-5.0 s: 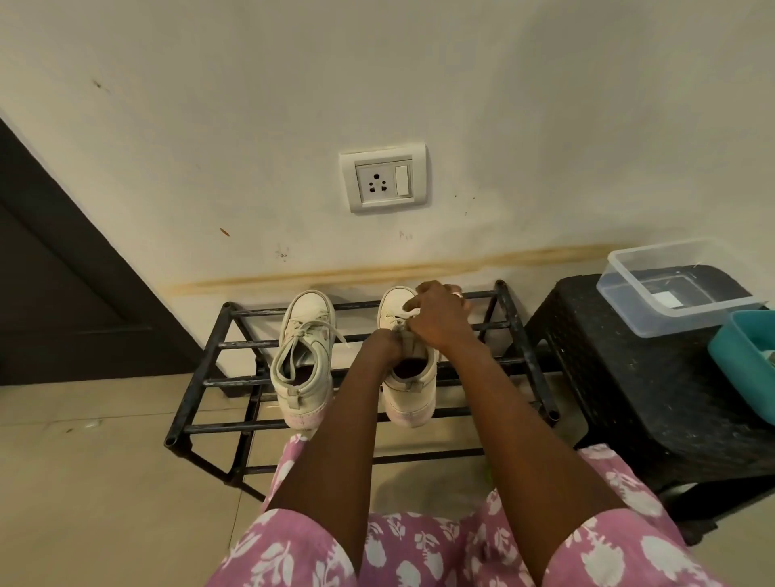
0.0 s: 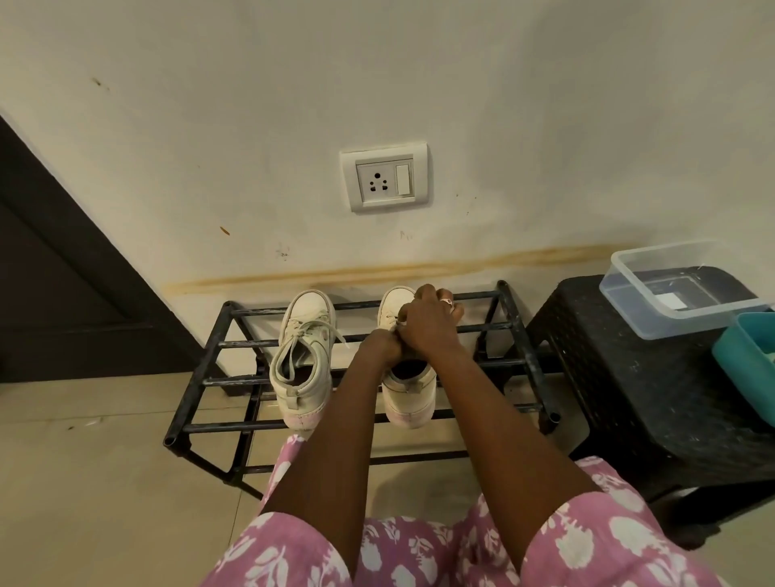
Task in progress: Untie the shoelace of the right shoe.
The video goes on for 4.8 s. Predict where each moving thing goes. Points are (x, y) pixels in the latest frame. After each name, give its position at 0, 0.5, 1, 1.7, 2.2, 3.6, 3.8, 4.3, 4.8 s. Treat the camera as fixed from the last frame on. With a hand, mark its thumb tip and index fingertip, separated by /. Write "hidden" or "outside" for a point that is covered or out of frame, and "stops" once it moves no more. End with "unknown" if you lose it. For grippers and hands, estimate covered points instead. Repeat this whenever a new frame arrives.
white shoelace: (397, 323) (396, 323) (419, 316) (395, 321) (416, 316) (414, 320) (413, 320) (414, 318) (419, 325)
right hand: (403, 321)/(404, 313) (404, 324)/(404, 319) (469, 289)/(479, 296) (404, 321)/(405, 314) (437, 292)/(456, 295) (429, 305)/(442, 307) (427, 305)/(435, 311) (426, 318)/(430, 316) (416, 348)/(418, 340)

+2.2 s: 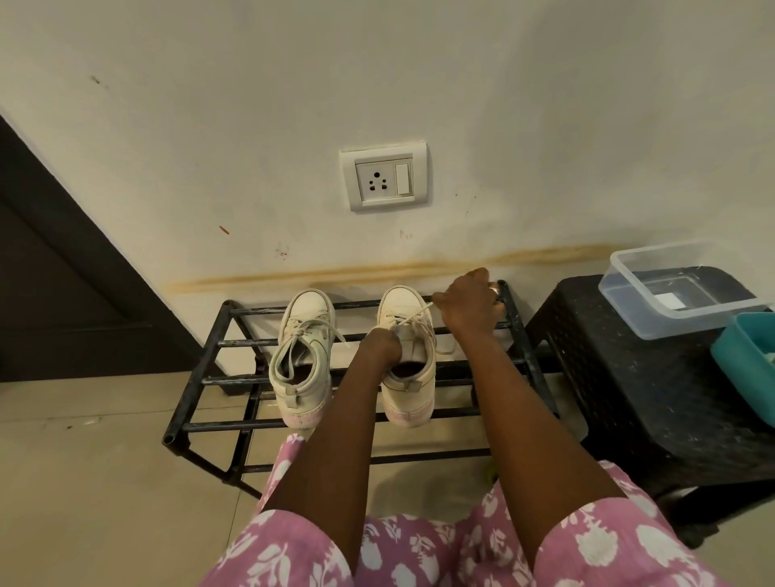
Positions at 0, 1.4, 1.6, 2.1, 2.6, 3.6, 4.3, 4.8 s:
white shoelace: (415, 316) (413, 320) (412, 320) (413, 317) (418, 324) (416, 320) (408, 316) (393, 319)
left hand: (390, 336)/(386, 341) (389, 338)/(385, 344) (388, 338)/(384, 345) (400, 317)/(396, 306) (399, 311)/(394, 306) (409, 317)/(404, 311) (394, 305)/(394, 299) (362, 301)/(355, 288)
right hand: (436, 291)/(455, 295) (429, 304)/(441, 306) (427, 304)/(434, 310) (425, 317)/(430, 315) (416, 348)/(417, 339) (420, 336)/(422, 337) (424, 336)/(423, 337) (426, 340)/(423, 337)

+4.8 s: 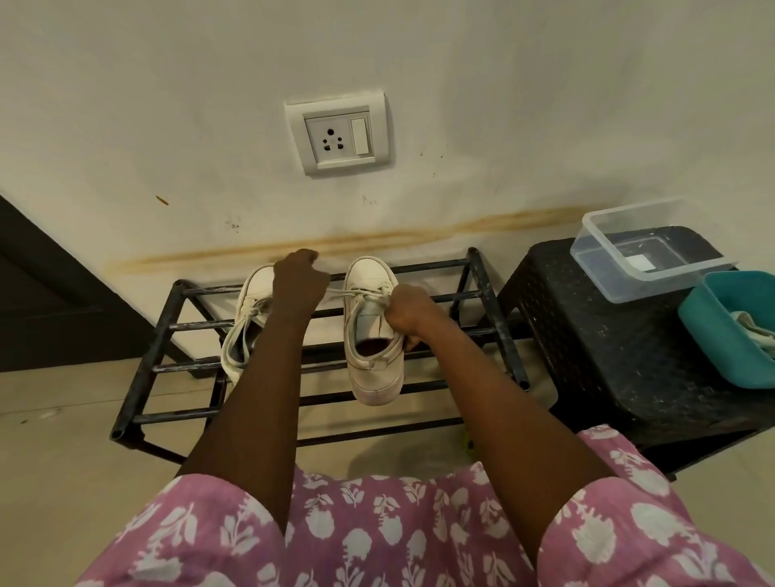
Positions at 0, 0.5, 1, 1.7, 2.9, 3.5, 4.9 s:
white shoelace: (358, 293) (383, 292) (364, 285) (384, 290) (361, 293) (377, 292) (381, 289)
left hand: (323, 274)/(316, 260) (379, 288)/(373, 283) (326, 261)/(324, 261) (376, 288)/(373, 285) (328, 273)/(326, 248) (362, 289)/(353, 303) (366, 283)/(361, 288)

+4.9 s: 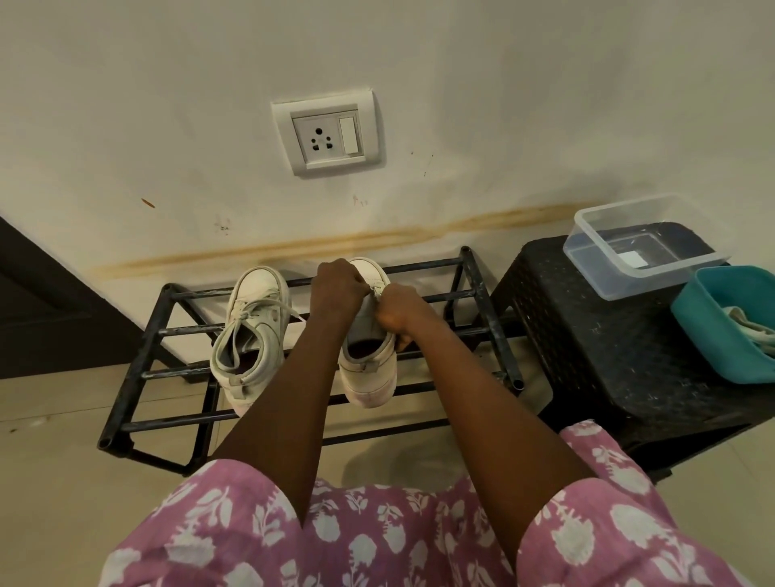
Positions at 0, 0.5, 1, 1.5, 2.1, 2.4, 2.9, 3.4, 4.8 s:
white shoelace: (374, 290) (353, 292) (373, 289) (362, 285) (373, 290) (374, 290) (334, 284) (309, 285) (306, 303)
left hand: (359, 284)/(354, 289) (325, 283)/(333, 277) (365, 286)/(369, 280) (330, 264)/(332, 263) (371, 279)/(367, 272) (360, 277)/(357, 281) (254, 261)/(256, 247) (363, 285)/(360, 277) (357, 286)/(350, 285)

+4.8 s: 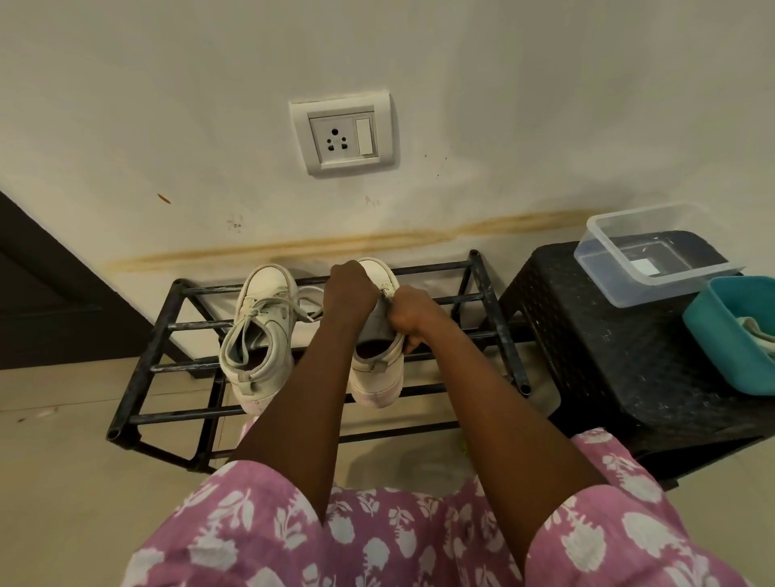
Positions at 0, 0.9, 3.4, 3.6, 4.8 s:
white shoelace: (315, 303) (361, 295) stops
left hand: (366, 287)/(359, 286) (340, 293)/(342, 303) (350, 321)/(353, 326) (352, 313)/(359, 322) unknown
right hand: (391, 316)/(390, 312) (388, 297)/(382, 284) (377, 281)/(378, 267) (364, 290)/(371, 276) (376, 286)/(381, 271)

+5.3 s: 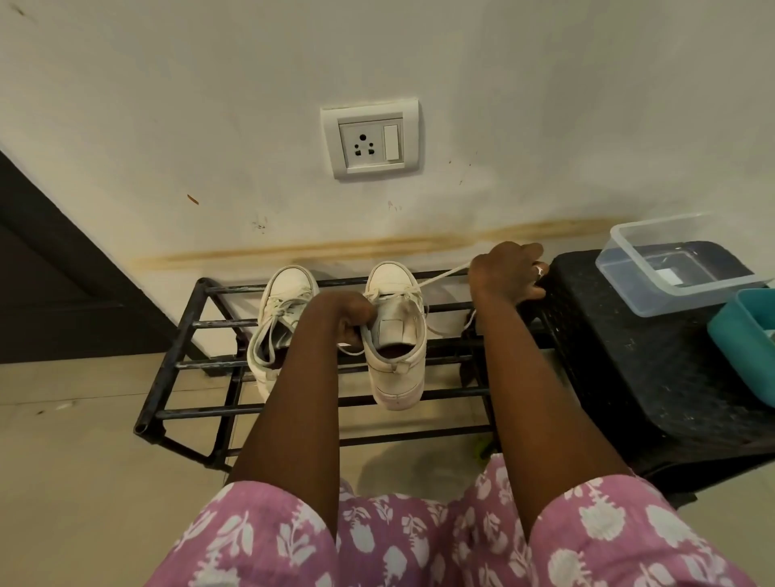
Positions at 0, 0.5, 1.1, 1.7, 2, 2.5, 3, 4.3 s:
white shoelace: (429, 283) (387, 295) (414, 297) (447, 275) (415, 286) (427, 284) (437, 283) (421, 285)
right hand: (490, 258)/(499, 261) (397, 289)/(400, 278) (427, 290)/(428, 301) (549, 240)/(553, 233) (425, 277)/(412, 269) (456, 269)/(458, 279) (476, 251)/(481, 247) (445, 272)/(441, 261)

